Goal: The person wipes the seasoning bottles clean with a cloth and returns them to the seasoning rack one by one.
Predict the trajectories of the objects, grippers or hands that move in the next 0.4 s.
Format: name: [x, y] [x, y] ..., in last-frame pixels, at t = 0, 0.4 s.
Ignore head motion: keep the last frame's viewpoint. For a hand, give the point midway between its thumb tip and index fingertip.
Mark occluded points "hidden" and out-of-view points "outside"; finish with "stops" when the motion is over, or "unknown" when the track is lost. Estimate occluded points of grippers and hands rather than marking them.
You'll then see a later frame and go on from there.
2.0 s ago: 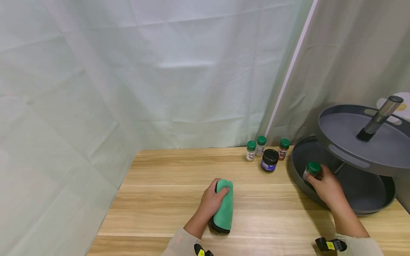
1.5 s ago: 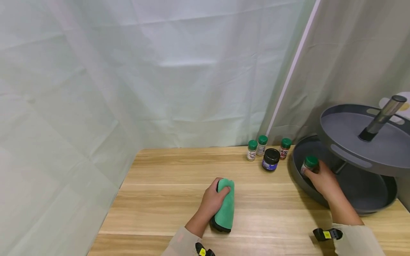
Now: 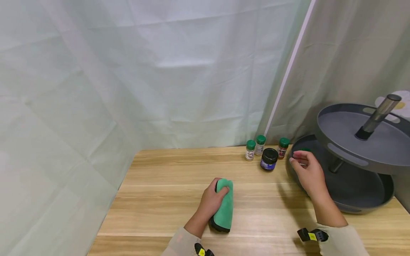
right hand: [287, 155] [275, 155]

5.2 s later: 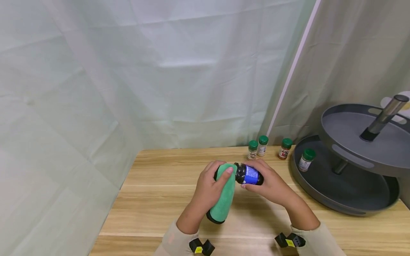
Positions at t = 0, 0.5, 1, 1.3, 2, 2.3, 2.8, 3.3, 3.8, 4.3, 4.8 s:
green cleaning cloth: [224, 194] [221, 191] [221, 190] [222, 191] [224, 195] [224, 194] [222, 191] [221, 190] [224, 188] [232, 186] [235, 191]
left hand: [225, 167] [222, 165] [221, 165] [223, 167] [226, 169] [225, 168] [222, 165] [220, 163] [218, 162] [222, 163] [230, 169]
right hand: [235, 175] [233, 181] [236, 177] [239, 171] [237, 172] [235, 175] [232, 179] [234, 179] [236, 172] [238, 165] [242, 160]

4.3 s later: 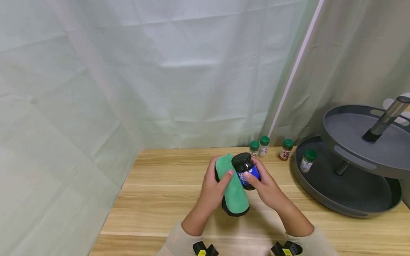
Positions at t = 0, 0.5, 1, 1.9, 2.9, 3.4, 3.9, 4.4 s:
green cleaning cloth: [233, 186] [236, 192] [239, 195] [235, 190] [235, 190] [236, 192] [242, 198] [234, 190]
left hand: [223, 164] [231, 169] [234, 171] [228, 166] [227, 166] [230, 168] [239, 175] [228, 167]
right hand: [239, 166] [244, 160] [242, 163] [244, 163] [243, 162] [245, 162] [248, 160] [242, 163]

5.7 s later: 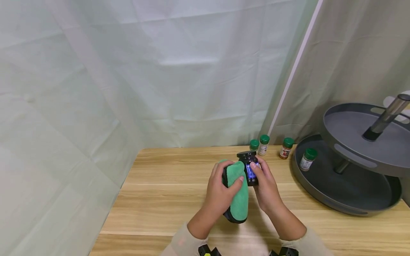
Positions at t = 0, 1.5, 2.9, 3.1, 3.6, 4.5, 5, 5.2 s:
green cleaning cloth: [238, 193] [237, 192] [239, 194] [236, 191] [234, 189] [238, 194] [232, 188] [234, 189]
left hand: [233, 170] [232, 169] [234, 171] [230, 167] [227, 166] [233, 170] [225, 164] [227, 165]
right hand: [245, 160] [244, 161] [245, 161] [242, 162] [240, 164] [245, 161] [237, 165] [239, 164]

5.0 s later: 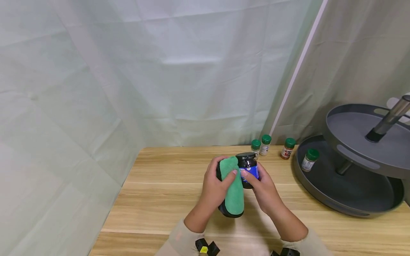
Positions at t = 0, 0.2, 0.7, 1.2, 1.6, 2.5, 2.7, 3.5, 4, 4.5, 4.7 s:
green cleaning cloth: [233, 188] [235, 189] [238, 194] [241, 199] [245, 204] [240, 198] [239, 197] [248, 208] [242, 202] stops
black jar with blue label: [248, 170] [250, 170] [259, 165] [266, 162] stops
left hand: [227, 164] [228, 165] [235, 170] [241, 175] [246, 180] [238, 174] [237, 173] [249, 186] [242, 177] stops
right hand: [239, 164] [241, 164] [249, 157] [257, 154] stops

